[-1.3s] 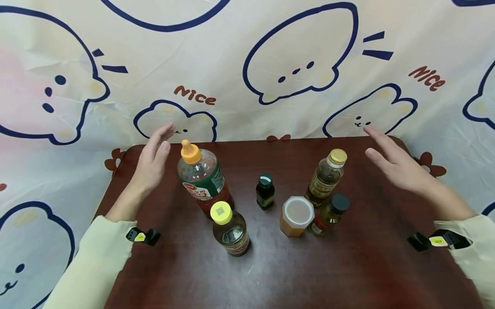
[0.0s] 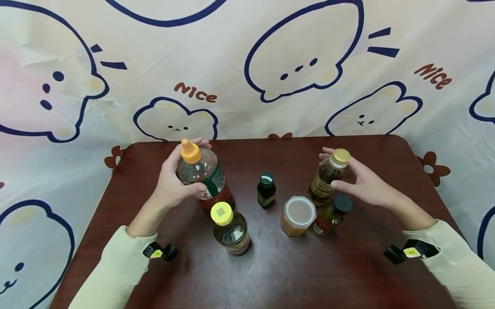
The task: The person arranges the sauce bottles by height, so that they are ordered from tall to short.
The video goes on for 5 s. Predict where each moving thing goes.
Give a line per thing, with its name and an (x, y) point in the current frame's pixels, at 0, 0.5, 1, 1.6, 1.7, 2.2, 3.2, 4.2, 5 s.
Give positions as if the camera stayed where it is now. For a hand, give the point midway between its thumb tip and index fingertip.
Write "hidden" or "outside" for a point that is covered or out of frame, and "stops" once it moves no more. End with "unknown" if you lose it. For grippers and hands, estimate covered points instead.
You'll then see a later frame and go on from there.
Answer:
large red sauce bottle with orange nozzle: (205, 181) (205, 180) (200, 169) (196, 142) (196, 138) (194, 129) stops
left hand: (200, 159) (203, 160) (194, 144) (189, 112) (188, 108) (186, 100) (187, 100) (144, 103) (175, 160)

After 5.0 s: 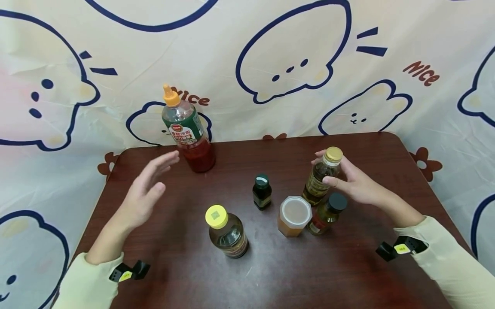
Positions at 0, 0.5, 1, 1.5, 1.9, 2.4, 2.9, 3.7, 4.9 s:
dark sauce bottle with yellow cap: (227, 233) (227, 233) (227, 233) (227, 233) (226, 232) (225, 230) (221, 209) (219, 164) (228, 134)
left hand: (168, 165) (203, 205) (221, 219) (231, 227) (234, 235) (232, 232) (227, 207) (223, 161) (228, 124)

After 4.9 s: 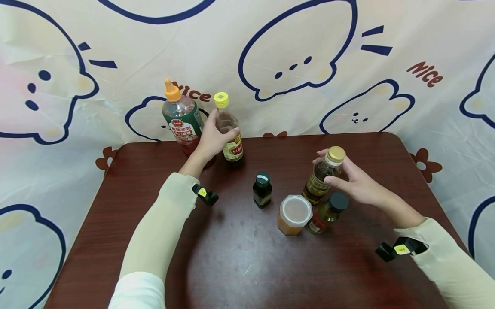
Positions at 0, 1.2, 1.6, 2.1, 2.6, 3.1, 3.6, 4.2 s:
oil bottle with gold cap: (323, 176) (323, 176) (322, 174) (320, 167) (320, 137) (303, 125) (281, 125) (271, 128)
right hand: (317, 165) (316, 166) (316, 164) (315, 152) (311, 123) (294, 107) (271, 108) (262, 115)

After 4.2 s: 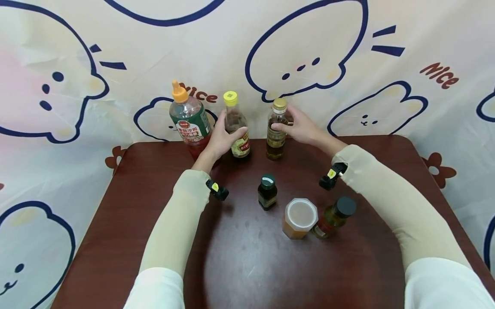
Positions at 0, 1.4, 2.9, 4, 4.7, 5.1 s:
right hand: (268, 116) (265, 118) (315, 155) (346, 201) (322, 211) (320, 214)

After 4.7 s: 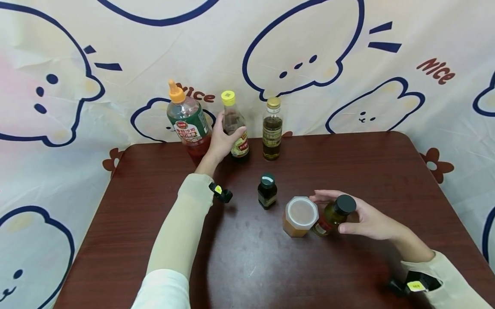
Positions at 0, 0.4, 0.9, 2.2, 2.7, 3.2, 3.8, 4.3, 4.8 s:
small oil bottle with black cap and red label: (333, 215) (333, 215) (334, 215) (335, 167) (326, 144) (316, 133) (310, 132) stops
right hand: (322, 209) (320, 212) (322, 214) (324, 158) (315, 135) (305, 123) (300, 121) stops

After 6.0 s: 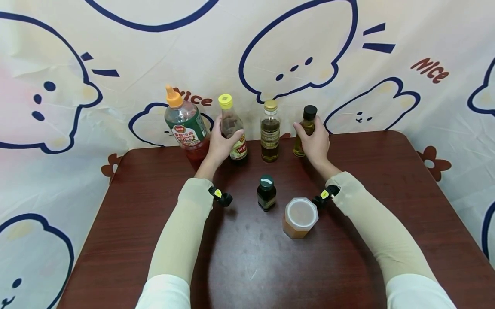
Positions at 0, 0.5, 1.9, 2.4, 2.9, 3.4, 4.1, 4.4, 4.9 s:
right hand: (295, 122) (295, 123) (298, 157) (276, 168) (260, 183) (257, 196) (256, 199) (254, 197) (254, 190)

